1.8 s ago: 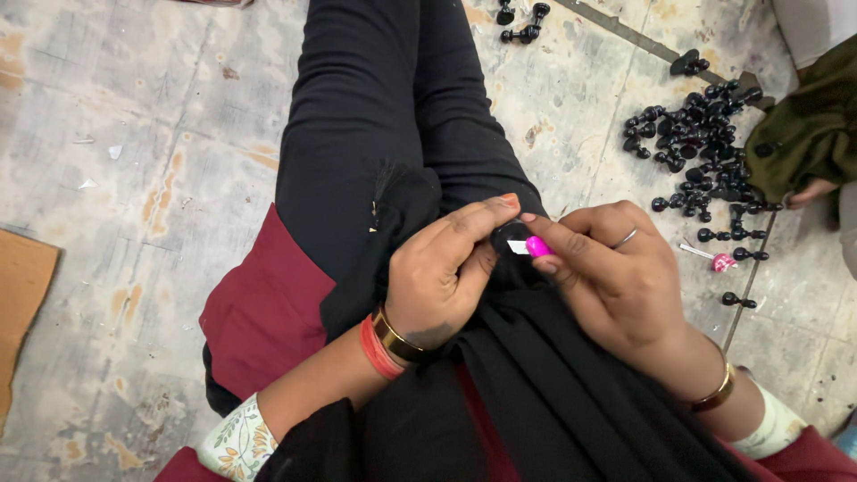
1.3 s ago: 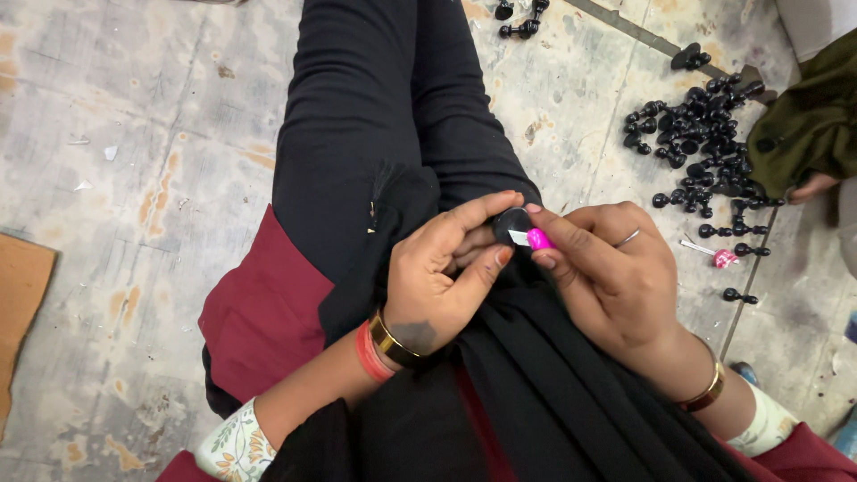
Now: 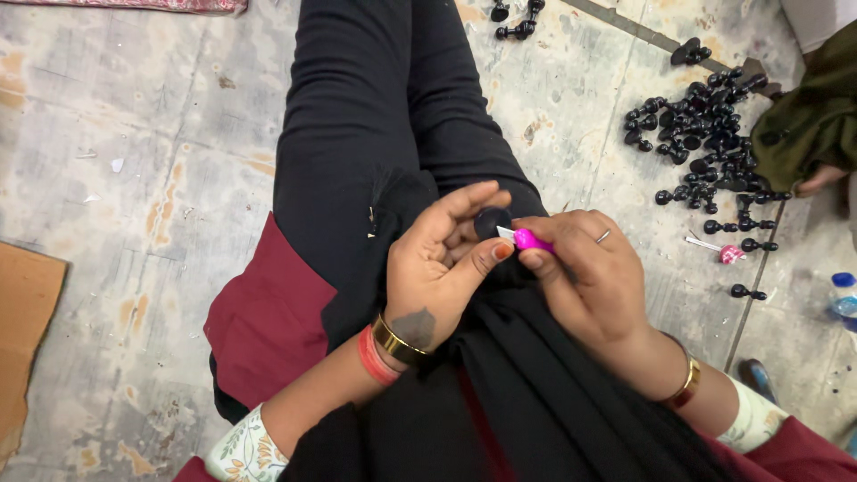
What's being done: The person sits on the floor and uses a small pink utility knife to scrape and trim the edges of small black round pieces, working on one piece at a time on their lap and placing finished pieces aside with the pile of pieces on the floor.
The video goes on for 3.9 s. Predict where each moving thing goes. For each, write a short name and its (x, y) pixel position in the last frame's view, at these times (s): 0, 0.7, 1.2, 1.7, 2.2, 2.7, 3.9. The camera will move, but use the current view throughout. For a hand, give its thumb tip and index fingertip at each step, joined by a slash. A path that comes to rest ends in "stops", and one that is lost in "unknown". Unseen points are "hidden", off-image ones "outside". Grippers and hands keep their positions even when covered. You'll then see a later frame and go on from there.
pink utility knife: (529, 240) (537, 232) (530, 234) (523, 240) (527, 236) (543, 238) (605, 244)
black plastic chess piece: (493, 224) (500, 218) (499, 225) (493, 231) (495, 243) (501, 220) (544, 205)
left hand: (504, 245)/(491, 186) (495, 235)/(499, 188) (510, 247)/(505, 194) (505, 249)/(501, 204) (506, 252)/(479, 177) (502, 240)/(500, 192) (508, 225)/(520, 214)
right hand: (525, 248)/(523, 226) (533, 241)/(532, 209) (532, 245)/(529, 220) (530, 245)/(521, 222) (530, 240)/(525, 214) (538, 246)/(539, 218) (562, 222)/(570, 206)

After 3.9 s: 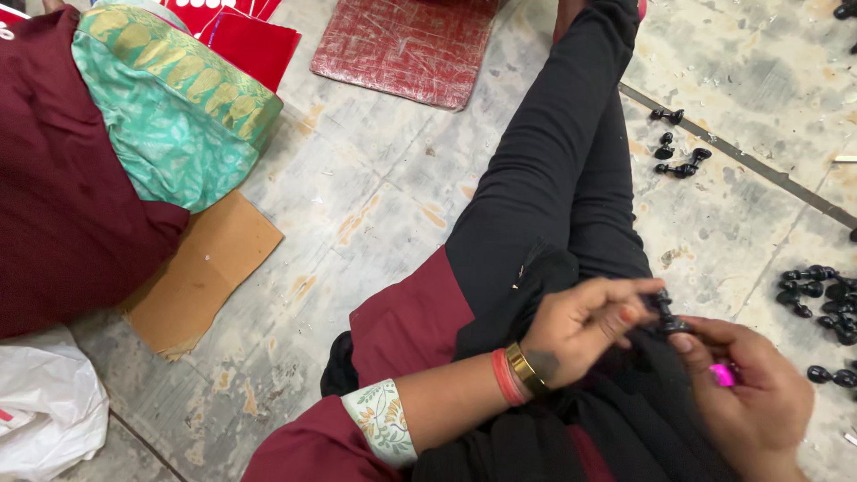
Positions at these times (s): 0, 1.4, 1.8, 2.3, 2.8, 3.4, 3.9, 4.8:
pink utility knife: (723, 375) (651, 328) (667, 323) (651, 323) (645, 326) (653, 331) (645, 333) (644, 336)
black plastic chess piece: (666, 313) (589, 300) (611, 305) (611, 310) (605, 318) (608, 312) (603, 322) (605, 321)
left hand: (626, 317)/(639, 312) (582, 307)/(596, 287) (616, 330)/(626, 289) (618, 328)/(627, 302) (620, 331)/(622, 318) (616, 332)/(625, 299) (618, 332)/(622, 316) (618, 335)/(622, 312)
right hand: (679, 338)/(692, 326) (645, 342)/(651, 318) (674, 339)/(669, 311) (673, 337)/(659, 313) (672, 344)/(657, 312) (679, 350)/(666, 321) (664, 347)/(658, 324) (668, 352)/(656, 324)

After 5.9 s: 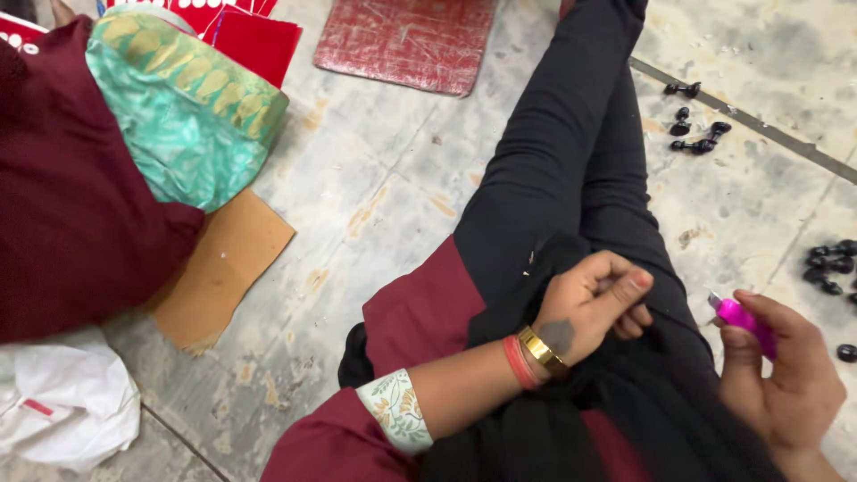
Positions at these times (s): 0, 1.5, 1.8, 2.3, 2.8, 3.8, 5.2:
pink utility knife: (743, 321) (705, 351) (721, 352) (738, 360) (729, 363) (716, 353) (707, 354)
black plastic chess piece: hidden (676, 322) (667, 305) (678, 324) (669, 320) (660, 315) (652, 314)
left hand: (638, 279)/(645, 287) (664, 313)/(692, 293) (667, 323)/(682, 289) (673, 332)/(681, 312) (677, 331)/(692, 313) (641, 315)/(664, 302) (628, 306)/(654, 302)
right hand: (731, 326)/(740, 310) (669, 340)/(683, 307) (692, 333)/(687, 307) (688, 332)/(695, 308) (685, 335)/(691, 311) (667, 338)/(687, 305) (660, 343)/(679, 309)

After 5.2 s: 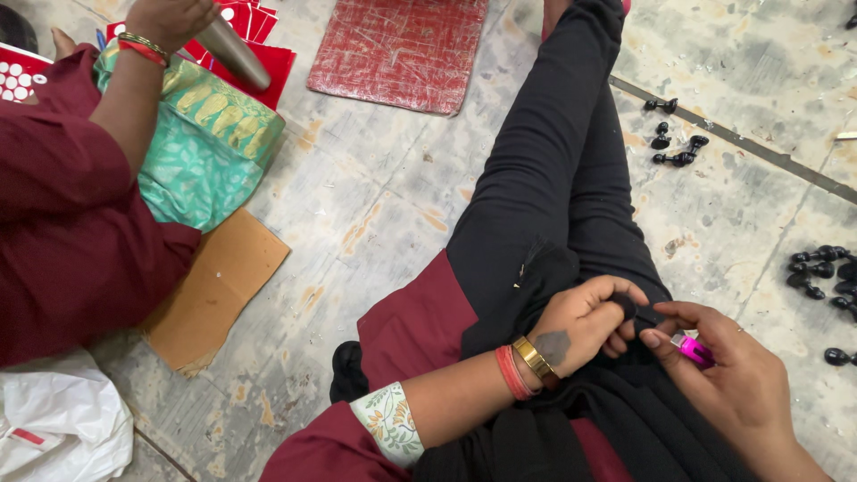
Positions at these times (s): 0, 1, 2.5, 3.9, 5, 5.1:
pink utility knife: (694, 349) (668, 359) (687, 310) (667, 323) (654, 324) (655, 325)
black plastic chess piece: (640, 313) (613, 319) (645, 294) (617, 297) stops
left hand: (617, 307)/(641, 302) (588, 318)/(618, 308) (643, 300)/(655, 284) (618, 297)/(634, 293) stops
right hand: (649, 341)/(665, 308) (628, 350)/(649, 316) (680, 316)/(678, 300) (667, 334)/(664, 309) (657, 337)/(651, 312) (655, 336)/(651, 312)

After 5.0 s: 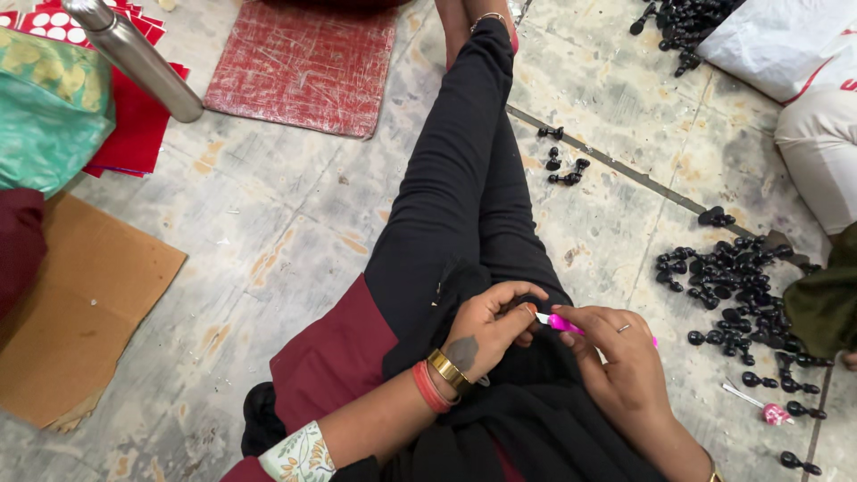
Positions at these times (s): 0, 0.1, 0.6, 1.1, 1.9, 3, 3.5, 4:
pink utility knife: (564, 324) (564, 324) (556, 328) (555, 327) (549, 322) (563, 360) (565, 320) (646, 200)
left hand: (532, 308)/(544, 296) (531, 308)/(544, 296) (526, 314)/(540, 298) (528, 312)/(542, 299) (529, 318)/(537, 304) (517, 309)/(534, 304) (519, 339)/(517, 294) (542, 306)/(535, 280)
right hand: (567, 336)/(560, 313) (566, 334)/(560, 313) (568, 343)/(555, 317) (566, 341)/(555, 317) (565, 335)/(552, 311) (531, 348)/(554, 301) (541, 311)/(542, 305) (634, 195)/(641, 179)

